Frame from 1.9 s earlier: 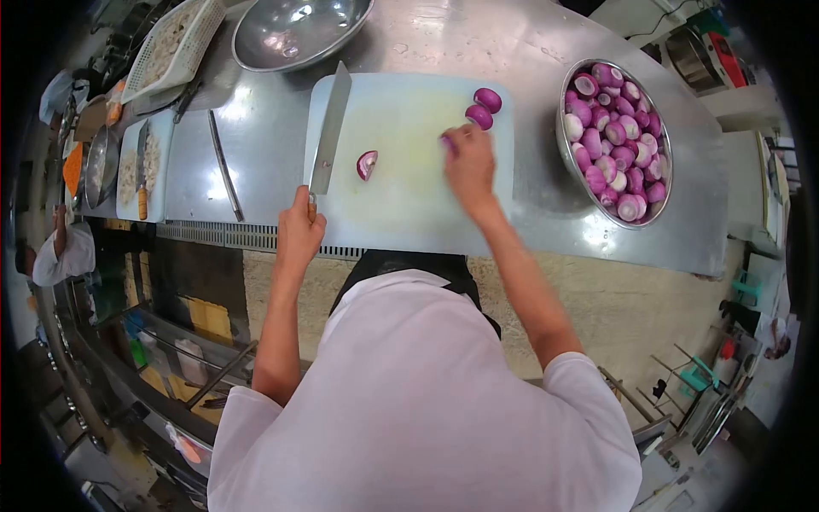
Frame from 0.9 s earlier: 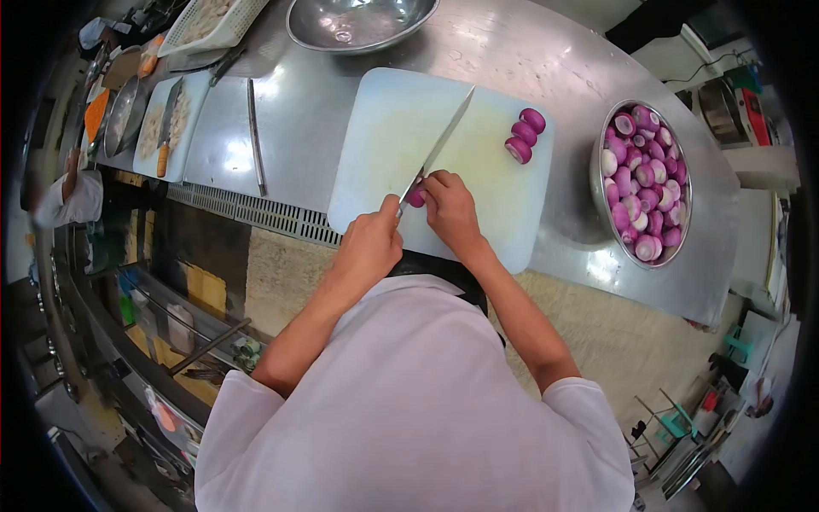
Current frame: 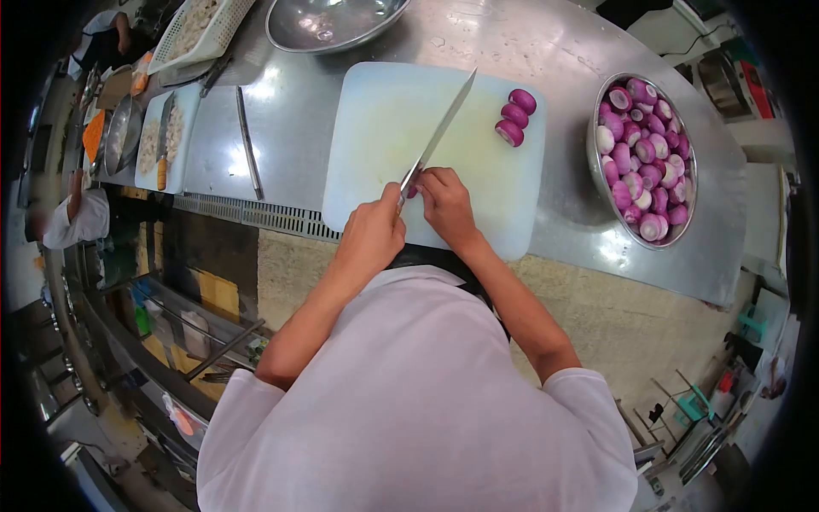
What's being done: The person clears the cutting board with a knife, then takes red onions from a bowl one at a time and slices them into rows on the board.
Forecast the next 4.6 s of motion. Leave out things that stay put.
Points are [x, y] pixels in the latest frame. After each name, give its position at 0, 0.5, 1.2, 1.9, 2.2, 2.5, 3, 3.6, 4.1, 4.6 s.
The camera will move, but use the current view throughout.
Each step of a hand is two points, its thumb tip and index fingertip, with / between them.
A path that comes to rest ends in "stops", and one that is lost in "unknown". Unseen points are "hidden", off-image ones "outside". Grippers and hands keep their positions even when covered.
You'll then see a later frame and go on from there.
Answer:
large kitchen knife: [436, 137] [396, 116] [389, 124] [388, 124] [405, 140] [421, 168] [410, 138] [430, 125] [445, 124] [446, 131]
dark red onion half: [412, 187] [406, 186] [506, 149] stops
purple onion, later a half: hidden hidden [628, 171] [467, 163] [435, 160] [434, 163] [420, 181] stops
left hand: [398, 212]/[397, 192] [371, 196]/[366, 172] [360, 200]/[358, 180] [361, 200]/[359, 178] [366, 218]/[362, 196] [369, 248]/[369, 229] [377, 209]/[375, 191] [399, 200]/[394, 183] [409, 202]/[408, 185] [407, 213]/[406, 192]
right hand: [425, 181]/[422, 180] [408, 184]/[412, 174] [625, 145]/[639, 139] [480, 159]/[483, 141] [447, 157]/[447, 146] [446, 159]/[444, 153] [422, 183]/[419, 164] [429, 175]/[424, 170] [433, 178]/[429, 173] [438, 181]/[434, 177]

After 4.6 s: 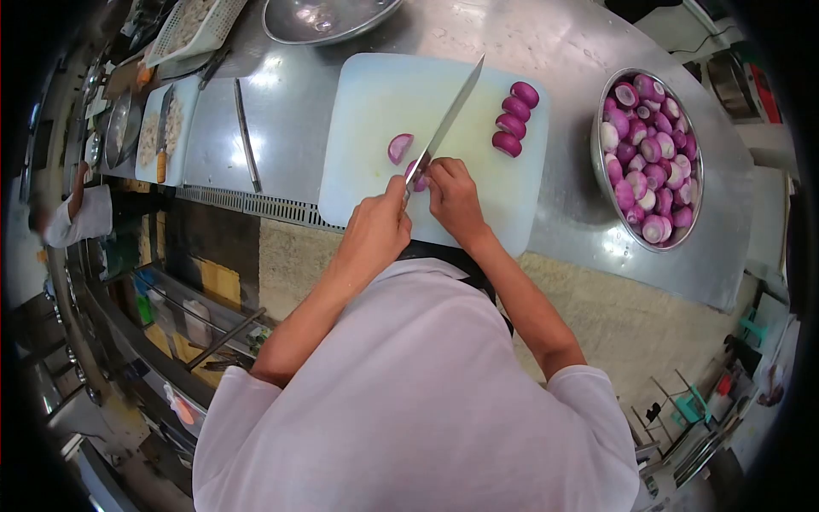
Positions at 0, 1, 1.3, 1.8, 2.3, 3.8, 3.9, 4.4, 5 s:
large kitchen knife: [443, 125] [375, 116] [375, 120] [428, 117] [431, 116] [392, 110] [392, 109] [393, 108] [390, 117]
purple onion, later a half: [418, 177] [503, 161] stops
purple onion half: [399, 147] [399, 147] [415, 162] [412, 174] [411, 174] [491, 177] stops
pink onion, later a half: hidden hidden hidden hidden hidden [618, 171] [618, 171] [616, 164] [421, 153]
left hand: [402, 209]/[401, 187] [351, 195]/[347, 176] [352, 198]/[346, 177] [393, 194]/[390, 174] [394, 195]/[392, 178] [365, 192]/[363, 168] [364, 190]/[361, 168] [363, 189]/[360, 169] [360, 194]/[356, 175]
right hand: [435, 176]/[431, 172] [442, 165]/[439, 137] [413, 166]/[415, 146] [420, 164]/[415, 158] [423, 166]/[421, 163] [500, 193]/[488, 173] [517, 189]/[509, 169] [621, 160]/[620, 150] [433, 142]/[420, 131]

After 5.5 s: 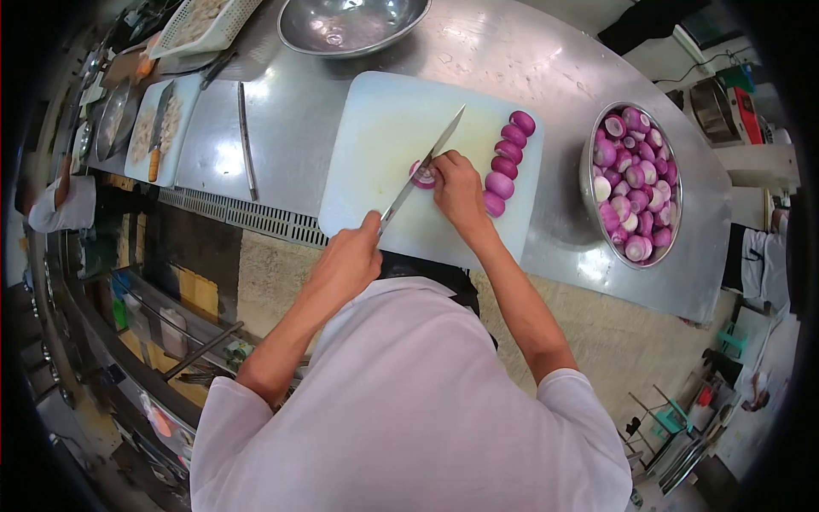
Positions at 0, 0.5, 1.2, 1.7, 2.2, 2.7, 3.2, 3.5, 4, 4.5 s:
large kitchen knife: [420, 172] [402, 143] [427, 145] [434, 145] [405, 122] [372, 130] [373, 134] [409, 147] [424, 142] [433, 138]
pink onion, later a half: [425, 174] [409, 197] [407, 200] [409, 198] [408, 195] [484, 216] [490, 219] stops
small pink onion half: hidden hidden [390, 171] [390, 171] [390, 171] [390, 171] [404, 187] [402, 194] stops
left hand: [373, 244]/[373, 226] [365, 215]/[362, 199] [393, 224]/[390, 203] [399, 218]/[398, 204] [373, 211]/[368, 187] [350, 210]/[344, 190] [350, 210]/[345, 191] [371, 225]/[368, 204] [389, 218]/[386, 201] [396, 212]/[395, 191]
right hand: [438, 167]/[435, 162] [411, 202]/[408, 180] [421, 190]/[416, 187] [423, 191]/[421, 189] [416, 191]/[418, 186] [480, 224]/[478, 205] [405, 193]/[407, 174] [414, 191]/[410, 183] [415, 188]/[413, 185] [419, 189]/[418, 188]

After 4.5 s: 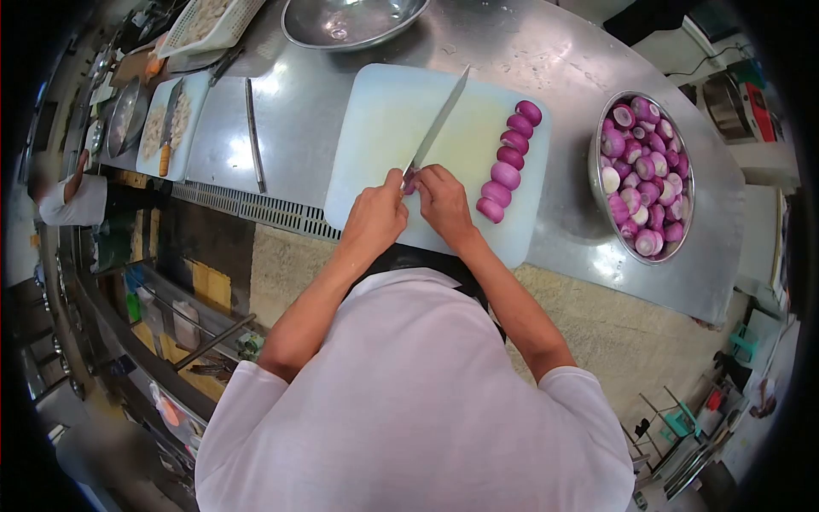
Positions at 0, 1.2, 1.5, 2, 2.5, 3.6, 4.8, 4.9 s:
large kitchen knife: [435, 128] [419, 126] [506, 155] [517, 157] [428, 117] [385, 151] [405, 141] [416, 135]
small pink onion half: [411, 184] [482, 223] [487, 224] [494, 225] [501, 227] stops
violet onion, later a half: hidden hidden hidden hidden [637, 176] [409, 155] [399, 185] [399, 187]
left hand: [399, 202]/[397, 181] [393, 204]/[391, 179] [484, 225]/[483, 195] [507, 238]/[502, 209] [409, 203]/[406, 177] [361, 224]/[348, 219] [371, 216]/[366, 201] [377, 217]/[374, 201]
right hand: [422, 179]/[421, 178] [493, 234]/[491, 218] [489, 232]/[492, 216] [502, 234]/[508, 218] [624, 163]/[634, 148] [429, 148]/[431, 140] [414, 183]/[411, 171] [414, 182]/[410, 174]

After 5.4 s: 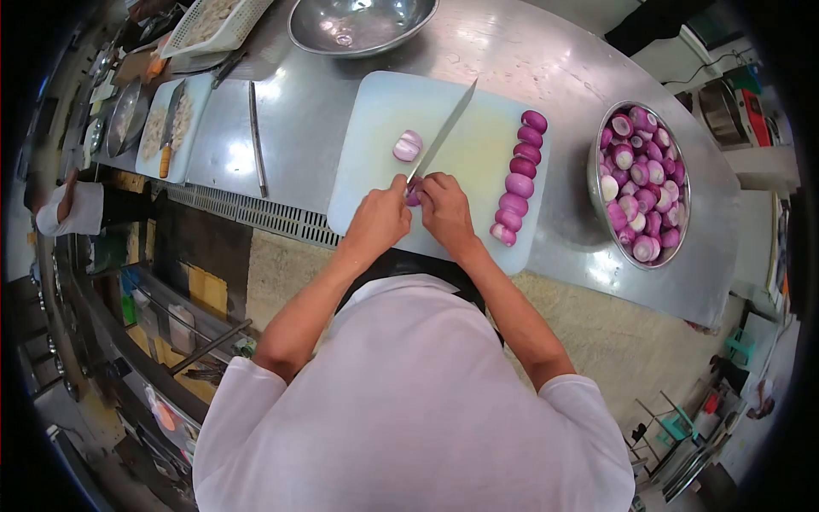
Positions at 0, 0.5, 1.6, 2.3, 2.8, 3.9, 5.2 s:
large kitchen knife: [442, 136] [446, 144] [373, 133] [375, 137] [407, 144] [429, 134] [383, 125]
violet onion, later a half: [413, 193] [415, 191] [496, 110] stops
violet onion half: [407, 146] [407, 146] [407, 146] [412, 177] [408, 188] [414, 190] [421, 177]
left hand: [400, 208]/[399, 193] [402, 216]/[401, 201] [349, 208]/[345, 194] [349, 212]/[345, 200] [377, 219]/[370, 208] [401, 212]/[396, 199] [366, 199]/[360, 187]
right hand: [424, 188]/[421, 185] [426, 192]/[425, 188] [497, 116]/[487, 102] [418, 180]/[413, 166] [422, 183]/[411, 172] [425, 182]/[420, 177] [424, 176]/[423, 161]

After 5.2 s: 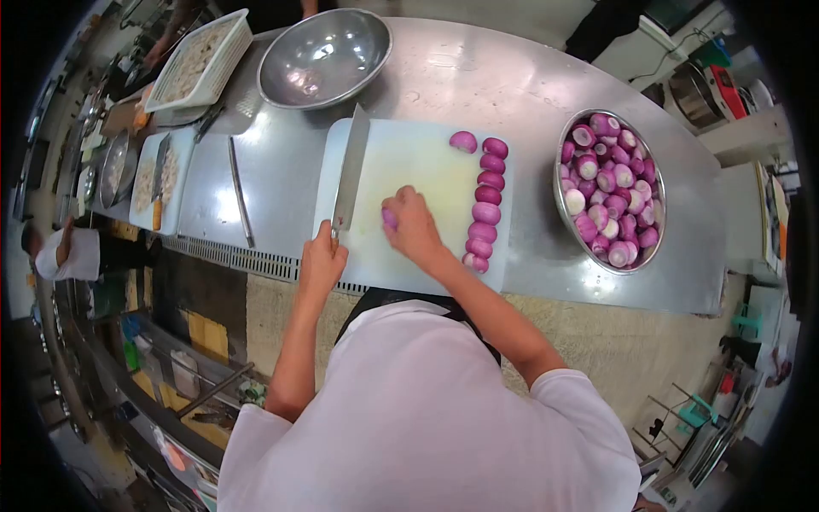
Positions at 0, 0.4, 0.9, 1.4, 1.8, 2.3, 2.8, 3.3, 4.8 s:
large kitchen knife: [349, 173] [351, 174] [351, 174] [357, 186] [378, 210] [373, 187] [387, 175] [401, 174] [371, 188]
violet onion half: [390, 218] [456, 159] stops
pale onion, later a half: [575, 201] [575, 201] [585, 188] [387, 211] [385, 212] [380, 234] [378, 231] [386, 230] [452, 181]
pale onion half: hidden hidden hidden hidden hidden hidden [367, 210] [367, 210] [377, 231]
left hand: [341, 244]/[335, 233] [340, 247]/[335, 236] [339, 244]/[333, 230] [335, 257]/[331, 246] [347, 282]/[343, 272] [350, 258]/[344, 247] [370, 244]/[362, 231] [374, 250]/[371, 234] [351, 259]/[345, 249]
right hand: [392, 217]/[390, 203] [483, 165]/[478, 142] [571, 193]/[580, 172] [395, 204]/[392, 190] [400, 204]/[397, 203] [382, 232]/[375, 214] [391, 222]/[387, 220] [395, 225]/[392, 224] [388, 227]/[383, 220]

